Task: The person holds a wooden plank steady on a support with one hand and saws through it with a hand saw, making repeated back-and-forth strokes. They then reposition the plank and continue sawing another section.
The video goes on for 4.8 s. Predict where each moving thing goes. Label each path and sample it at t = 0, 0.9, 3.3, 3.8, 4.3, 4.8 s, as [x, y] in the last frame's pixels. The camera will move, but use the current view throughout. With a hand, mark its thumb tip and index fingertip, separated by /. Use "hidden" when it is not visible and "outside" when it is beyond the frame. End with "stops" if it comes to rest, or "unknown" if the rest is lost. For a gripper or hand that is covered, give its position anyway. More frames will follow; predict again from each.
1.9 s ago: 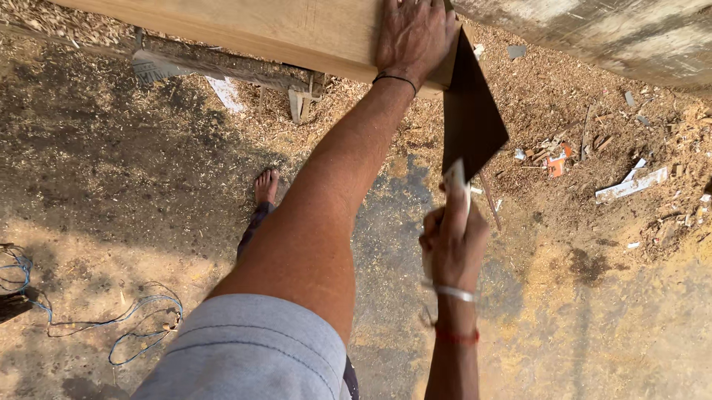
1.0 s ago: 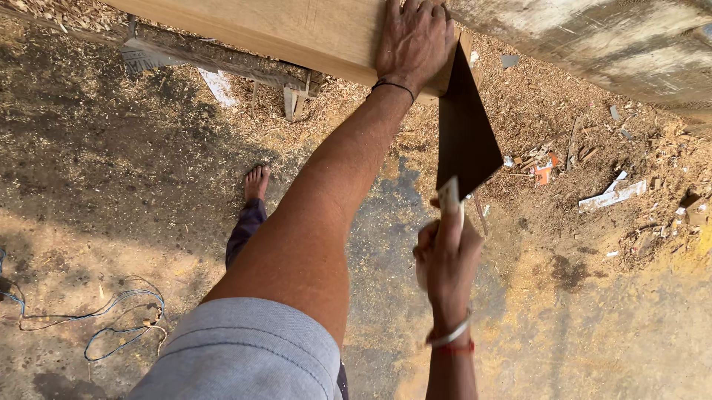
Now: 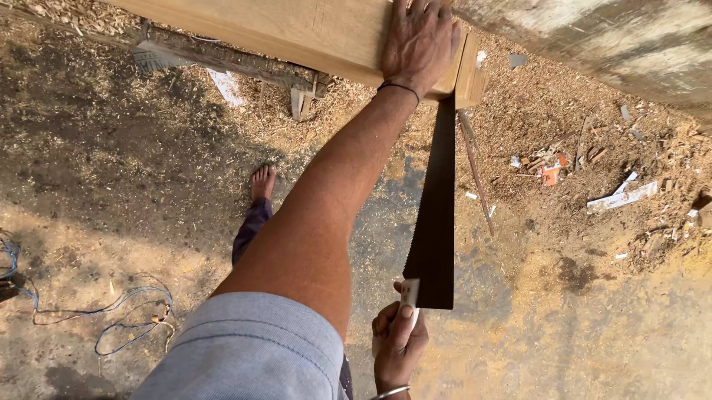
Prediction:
hand saw with white handle: [435, 228] [445, 208] [459, 220] [430, 222] [428, 177] [465, 196]
left hand: [458, 18]/outside [449, 24]/[429, 22] [454, 22]/[437, 11] [447, 23]/[434, 6] [456, 24]/[447, 6] [452, 24]/[433, 16]
right hand: [411, 303]/[397, 284] [430, 304]/[423, 280] [440, 301]/[417, 298] [412, 291]/[393, 297] [406, 236]/[407, 216] [448, 288]/[423, 289]

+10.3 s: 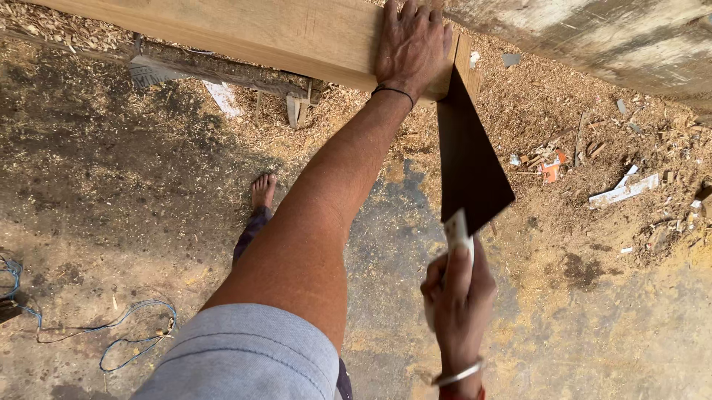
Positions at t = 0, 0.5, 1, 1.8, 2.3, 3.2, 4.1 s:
hand saw with white handle: [469, 167] [483, 197] [470, 195] [459, 139] [442, 213] [472, 169] [459, 140]
right hand: [465, 241]/[446, 226] [480, 277]/[453, 264] [463, 273]/[439, 268] [450, 196]/[428, 202] [427, 286]/[418, 270] [465, 239]/[436, 256] [450, 200]/[429, 209]

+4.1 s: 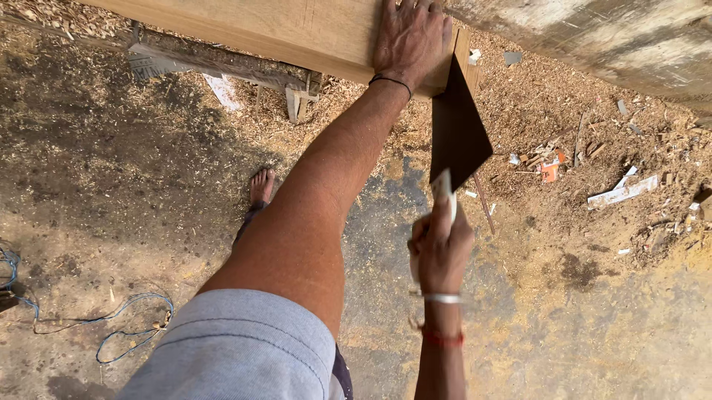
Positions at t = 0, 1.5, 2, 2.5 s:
hand saw with white handle: [457, 136] [452, 108] [443, 174] [415, 200]
right hand: [447, 195]/[426, 204] [443, 148]/[423, 154] [430, 238]/[412, 247] [388, 269]/[371, 277]

